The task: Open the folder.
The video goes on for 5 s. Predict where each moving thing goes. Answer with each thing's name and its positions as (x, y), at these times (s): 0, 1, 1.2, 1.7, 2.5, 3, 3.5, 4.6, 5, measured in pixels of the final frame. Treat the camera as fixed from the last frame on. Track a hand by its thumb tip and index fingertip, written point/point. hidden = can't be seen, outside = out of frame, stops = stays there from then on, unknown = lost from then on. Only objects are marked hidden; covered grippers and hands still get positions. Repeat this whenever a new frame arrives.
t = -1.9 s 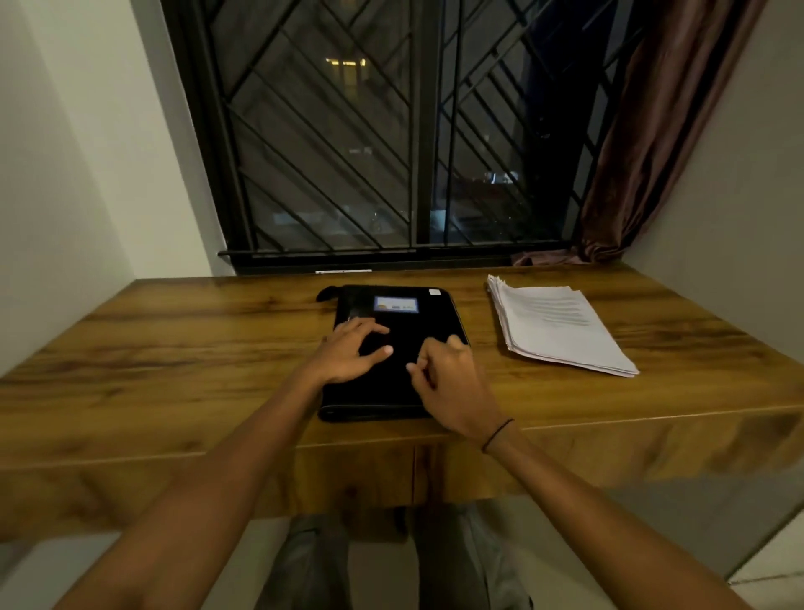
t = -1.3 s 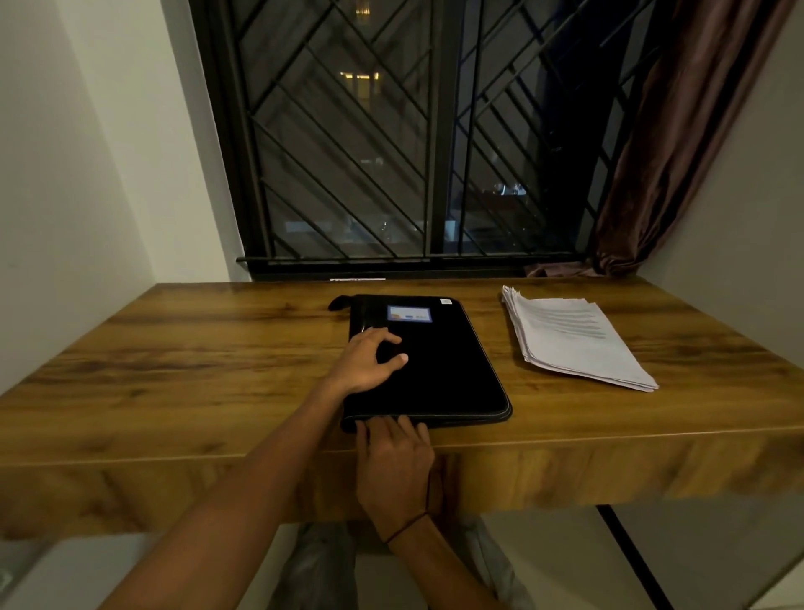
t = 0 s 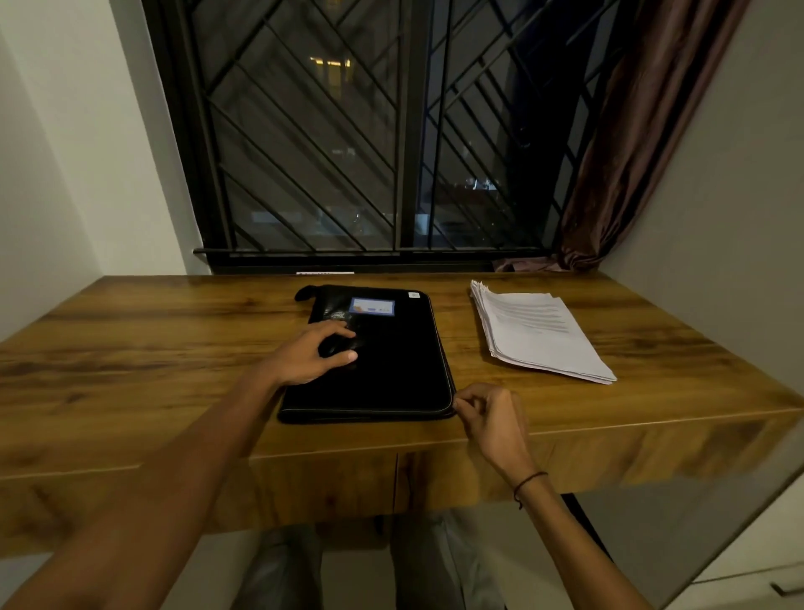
left hand: (352, 356)/(355, 336) (347, 357)/(350, 333) (342, 358)/(347, 332) (341, 313)/(336, 291) stops
right hand: (454, 400)/(451, 406) (441, 326)/(440, 326) (440, 315)/(437, 317) (433, 298)/(426, 300) (359, 287)/(352, 289) (325, 288)/(324, 288) (317, 292)/(314, 296) (303, 281)/(308, 277) (318, 282)/(321, 279)

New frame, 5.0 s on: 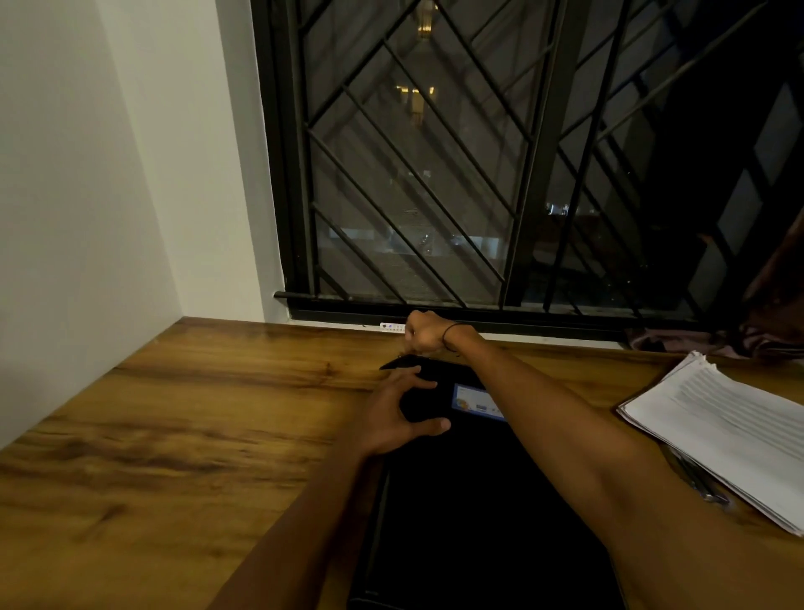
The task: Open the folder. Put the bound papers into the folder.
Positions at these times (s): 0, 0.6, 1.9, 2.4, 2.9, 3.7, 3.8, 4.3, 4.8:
black zippered folder: (481, 497) (480, 483) (507, 514) (416, 527) (398, 500) (378, 492) (379, 482) stops
left hand: (447, 422)/(438, 383) (447, 423)/(439, 385) (446, 299)/(429, 322) (307, 356)/(321, 289) (269, 411)/(272, 371) (420, 425)/(414, 397) (441, 426)/(435, 400) (509, 419)/(504, 406) (538, 417)/(541, 406)
right hand: (410, 352)/(415, 349) (486, 372)/(487, 374) (533, 311)/(524, 314) (377, 335)/(355, 329) (397, 461)/(395, 420) (457, 444)/(459, 421) (467, 434)/(468, 417) (555, 414)/(544, 405) (640, 436)/(656, 398)

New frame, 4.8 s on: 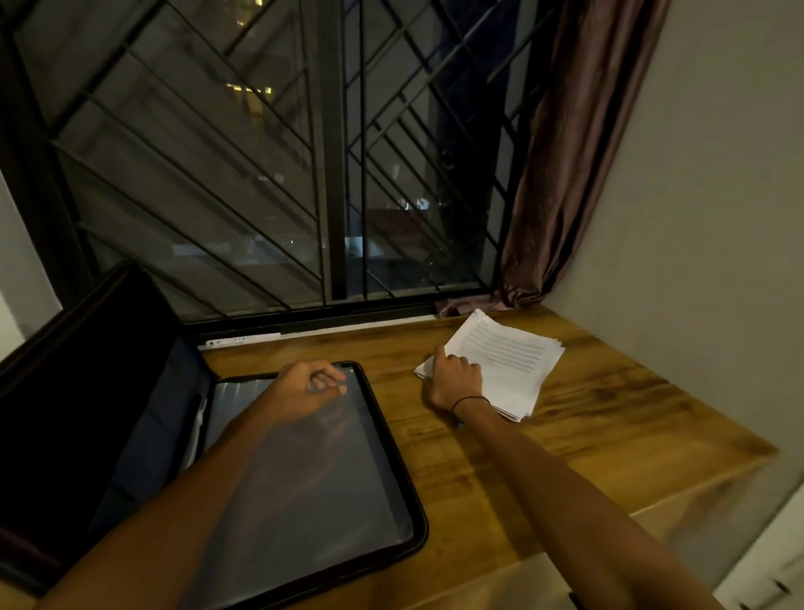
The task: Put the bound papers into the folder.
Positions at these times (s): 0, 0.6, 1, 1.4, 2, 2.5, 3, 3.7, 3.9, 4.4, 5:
stapled printed papers: (496, 362) (436, 381) (330, 410) (294, 387) (258, 391) (278, 372) (348, 353) (322, 286) (291, 294) (277, 334) (284, 373)
left hand: (343, 392)/(344, 382) (274, 347)/(291, 369) (263, 365)/(286, 385) (253, 395)/(265, 368) (231, 356)/(267, 363) (228, 359)/(258, 369) (275, 399)/(262, 389) (285, 381)/(283, 381) (278, 375)/(279, 375) (271, 360)/(270, 358) (259, 343)/(251, 327)
right hand: (429, 385)/(438, 353) (370, 381)/(367, 362) (264, 432)/(258, 402) (335, 369)/(351, 358) (295, 332)/(288, 354) (285, 361)/(293, 355) (354, 343)/(362, 339) (322, 285)/(333, 282) (291, 291)/(302, 284) (268, 323)/(283, 312) (255, 309)/(283, 333)

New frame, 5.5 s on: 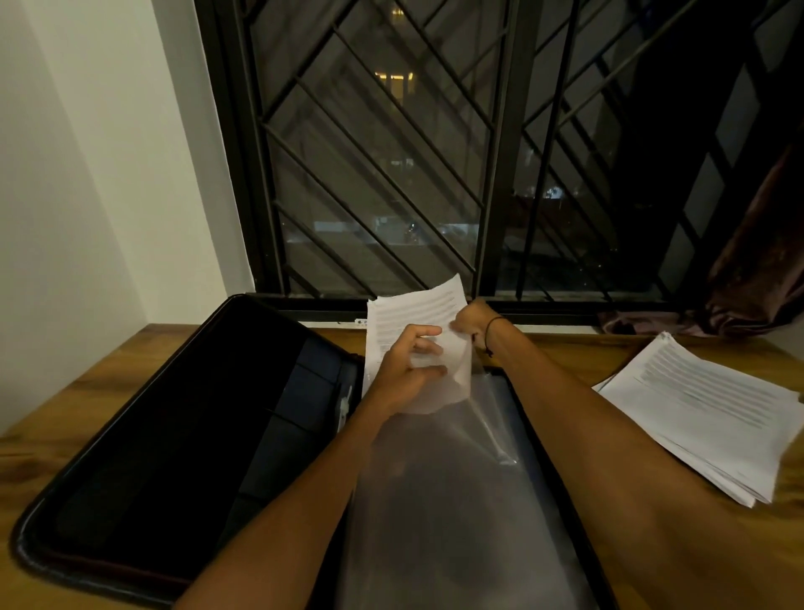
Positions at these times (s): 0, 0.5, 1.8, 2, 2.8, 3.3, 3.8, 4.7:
black zippered folder: (332, 478) (332, 478) (332, 478) (332, 478) (332, 478) (332, 478) (347, 490) (360, 472)
stapled printed papers: (420, 347) (440, 377) (443, 426) (442, 461) (443, 484) (311, 454) (248, 463) (281, 412)
left hand: (442, 369)/(438, 336) (451, 369)/(445, 347) (419, 359)/(429, 347) (413, 360)/(430, 347) (414, 350)/(410, 349) (326, 330)/(321, 307) (350, 388)/(360, 377) (502, 420)/(508, 405)
right hand: (456, 329)/(453, 325) (457, 359)/(459, 350) (459, 351)/(447, 342) (459, 357)/(449, 360) (495, 359)/(469, 422) (337, 449)/(321, 393) (341, 450)/(338, 422) (603, 433)/(618, 397)

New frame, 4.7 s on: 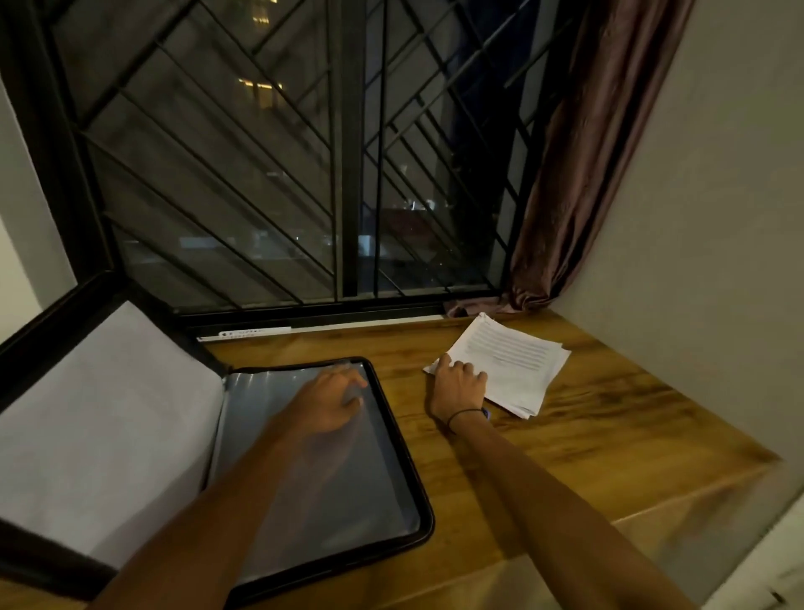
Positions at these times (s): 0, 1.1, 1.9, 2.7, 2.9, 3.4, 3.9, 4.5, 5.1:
stapled printed papers: (505, 362) (460, 383) (451, 386) (435, 362) (409, 361) (289, 374) (275, 383) (348, 367) (365, 329)
left hand: (358, 398)/(364, 385) (376, 357)/(380, 382) (404, 393)/(395, 376) (385, 366)/(383, 358) (362, 354)/(369, 349) (282, 349)/(287, 343) (274, 335)/(278, 353) (280, 401)/(269, 366) (288, 389)/(284, 383)
right hand: (437, 393)/(446, 363) (373, 372)/(405, 386) (496, 350)/(527, 346) (469, 329)/(478, 324) (435, 322)/(434, 317) (314, 325)/(315, 331) (270, 360)/(278, 354) (347, 347)/(355, 346) (366, 310)/(375, 312)

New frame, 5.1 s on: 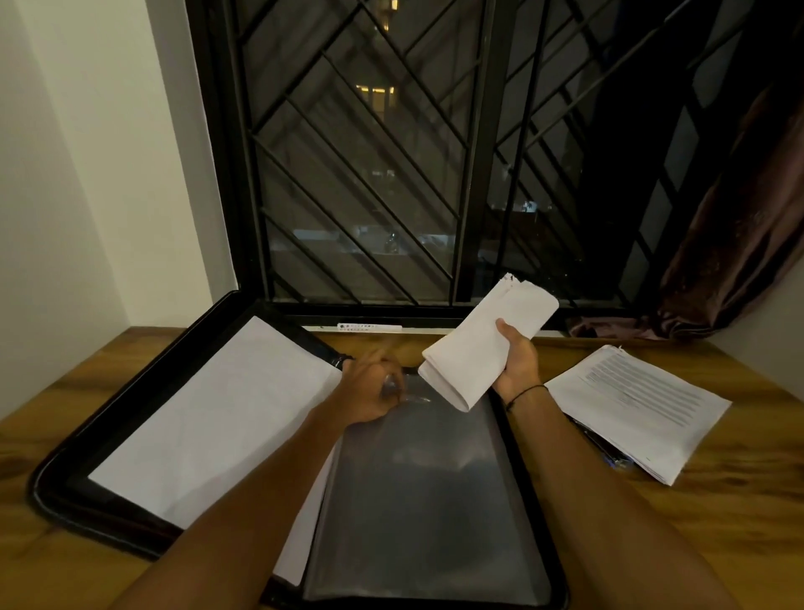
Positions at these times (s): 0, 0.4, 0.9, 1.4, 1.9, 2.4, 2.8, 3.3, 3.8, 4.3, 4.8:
stapled printed papers: (487, 341) (479, 310) (479, 291) (466, 282) (452, 304) (437, 334) (419, 347) (419, 375) (423, 381) (419, 397) (417, 414)
left hand: (407, 393)/(403, 386) (407, 374)/(405, 359) (404, 362)/(400, 366) (407, 365)/(404, 363) (406, 362)/(405, 361) (405, 357)/(401, 361) (404, 345)/(401, 342) (425, 350)/(434, 346) (428, 362)/(429, 355) (403, 364)/(408, 356) (401, 365)/(406, 358)
right hand: (493, 322)/(498, 324) (483, 291)/(489, 293) (478, 278)/(489, 276) (463, 271)/(477, 269) (447, 293)/(465, 291) (437, 319)/(442, 314) (431, 312)/(421, 319) (420, 333)/(430, 332) (436, 348)/(436, 342) (449, 358)/(448, 325) (453, 355)/(452, 338)

